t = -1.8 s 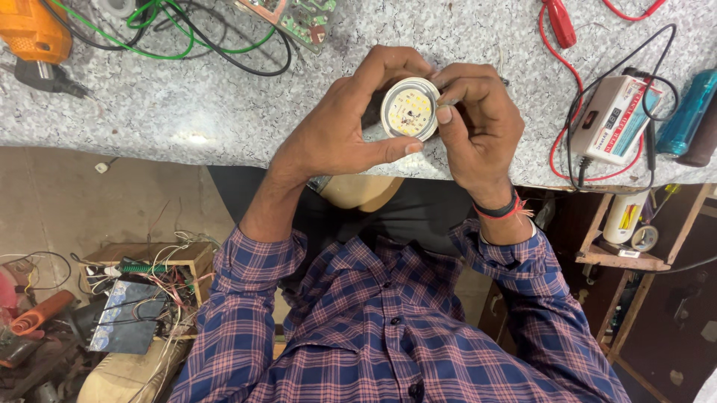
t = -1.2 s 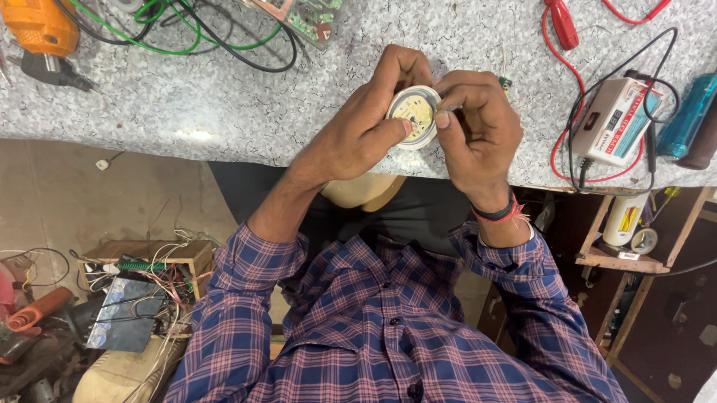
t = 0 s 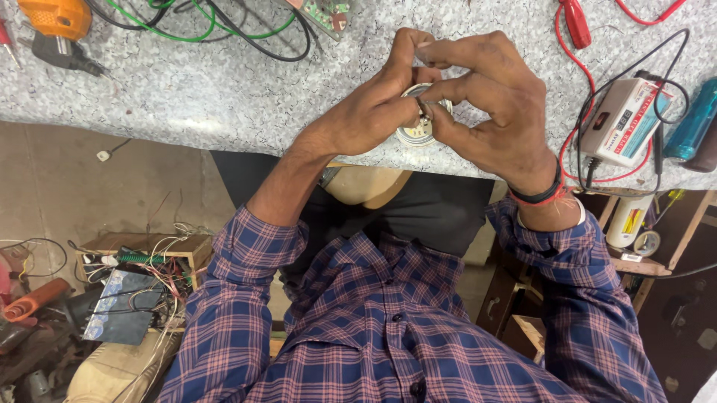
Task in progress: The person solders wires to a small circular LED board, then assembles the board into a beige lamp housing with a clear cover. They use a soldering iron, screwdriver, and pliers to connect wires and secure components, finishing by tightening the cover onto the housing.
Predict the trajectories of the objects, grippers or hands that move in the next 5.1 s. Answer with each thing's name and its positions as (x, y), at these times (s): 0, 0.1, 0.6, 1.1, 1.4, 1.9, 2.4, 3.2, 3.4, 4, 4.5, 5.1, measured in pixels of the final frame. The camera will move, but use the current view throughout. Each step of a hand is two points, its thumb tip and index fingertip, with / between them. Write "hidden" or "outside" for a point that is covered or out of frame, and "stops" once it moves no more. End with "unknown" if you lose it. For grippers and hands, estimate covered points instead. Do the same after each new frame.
round lamp housing with LED board: (421, 115) (422, 116) (422, 117) (424, 118) (422, 119) (421, 118) (423, 116) (429, 114) (430, 113) (432, 111) (435, 95) (448, 87)
red-handled screwdriver: (575, 19) (575, 19) (575, 19) (575, 19) (575, 19) (575, 19) (575, 19) (575, 19) (575, 19) (575, 19) (594, 21) (542, 87)
left hand: (415, 106)/(430, 39) (415, 107)/(432, 44) (418, 112)/(433, 48) (419, 114)/(433, 45) (414, 114)/(431, 47) (418, 114)/(422, 33) (420, 113)/(425, 40) (438, 122)/(435, 65) (436, 124)/(437, 58) (424, 110)/(428, 55) (430, 98)/(426, 46) (443, 102)/(463, 56)
right hand: (427, 106)/(431, 97) (429, 108)/(432, 98) (429, 106)/(435, 94) (423, 108)/(434, 95) (425, 103)/(431, 89) (431, 98)/(435, 95) (435, 105)/(437, 92) (440, 106)/(439, 95) (442, 107)/(451, 104) (480, 76)/(482, 66) (576, 33)/(595, 16) (534, 91)/(662, 56)

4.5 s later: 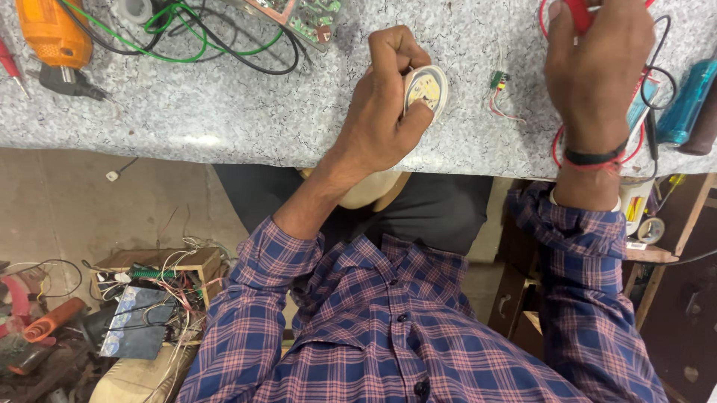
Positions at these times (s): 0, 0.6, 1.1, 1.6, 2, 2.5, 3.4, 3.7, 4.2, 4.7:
red-handled screwdriver: (578, 11) (526, 79) (516, 92) (512, 89) (501, 100) (502, 98) (506, 99) (503, 96) (500, 94) (499, 86)
left hand: (420, 98)/(411, 48) (433, 100)/(448, 55) (431, 99)/(446, 54) (429, 99)/(443, 54) (427, 100)/(446, 51) (428, 101)/(442, 57) (426, 101)/(441, 53) (424, 102)/(437, 55) (424, 100)/(438, 52) (424, 95)/(437, 47)
right hand: (562, 24)/(578, 6) (520, 84)/(641, 40) (504, 98)/(616, 61) (500, 91)/(608, 54) (478, 97)/(571, 66) (479, 95)/(580, 58) (476, 93)/(614, 28) (484, 98)/(615, 31) (477, 93)/(579, 19) (480, 93)/(577, 12)

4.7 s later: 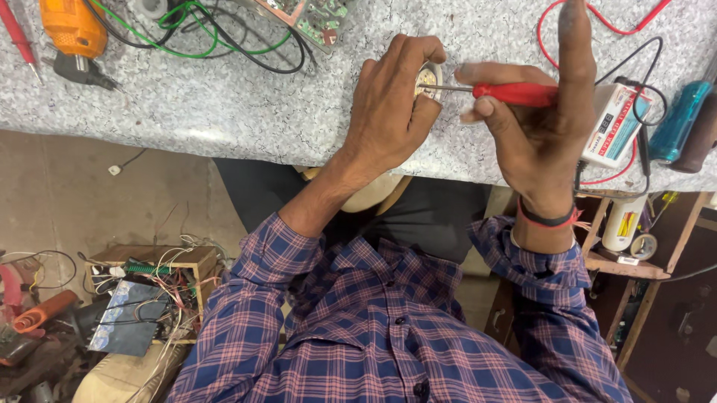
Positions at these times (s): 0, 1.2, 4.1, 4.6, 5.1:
round lamp housing with LED board: (426, 86) (368, 88) (398, 93) (411, 105) (420, 63)
red-handled screwdriver: (495, 93) (557, 79) (550, 33) (480, 110) (479, 94)
left hand: (424, 101)/(437, 55) (354, 93)/(353, 52) (440, 117)/(412, 56) (440, 128)/(405, 59) (444, 104)/(409, 30)
right hand: (477, 100)/(570, 26) (529, 86)/(551, 78) (526, 15)/(535, 25) (442, 75)/(453, 73) (461, 65)/(461, 64)

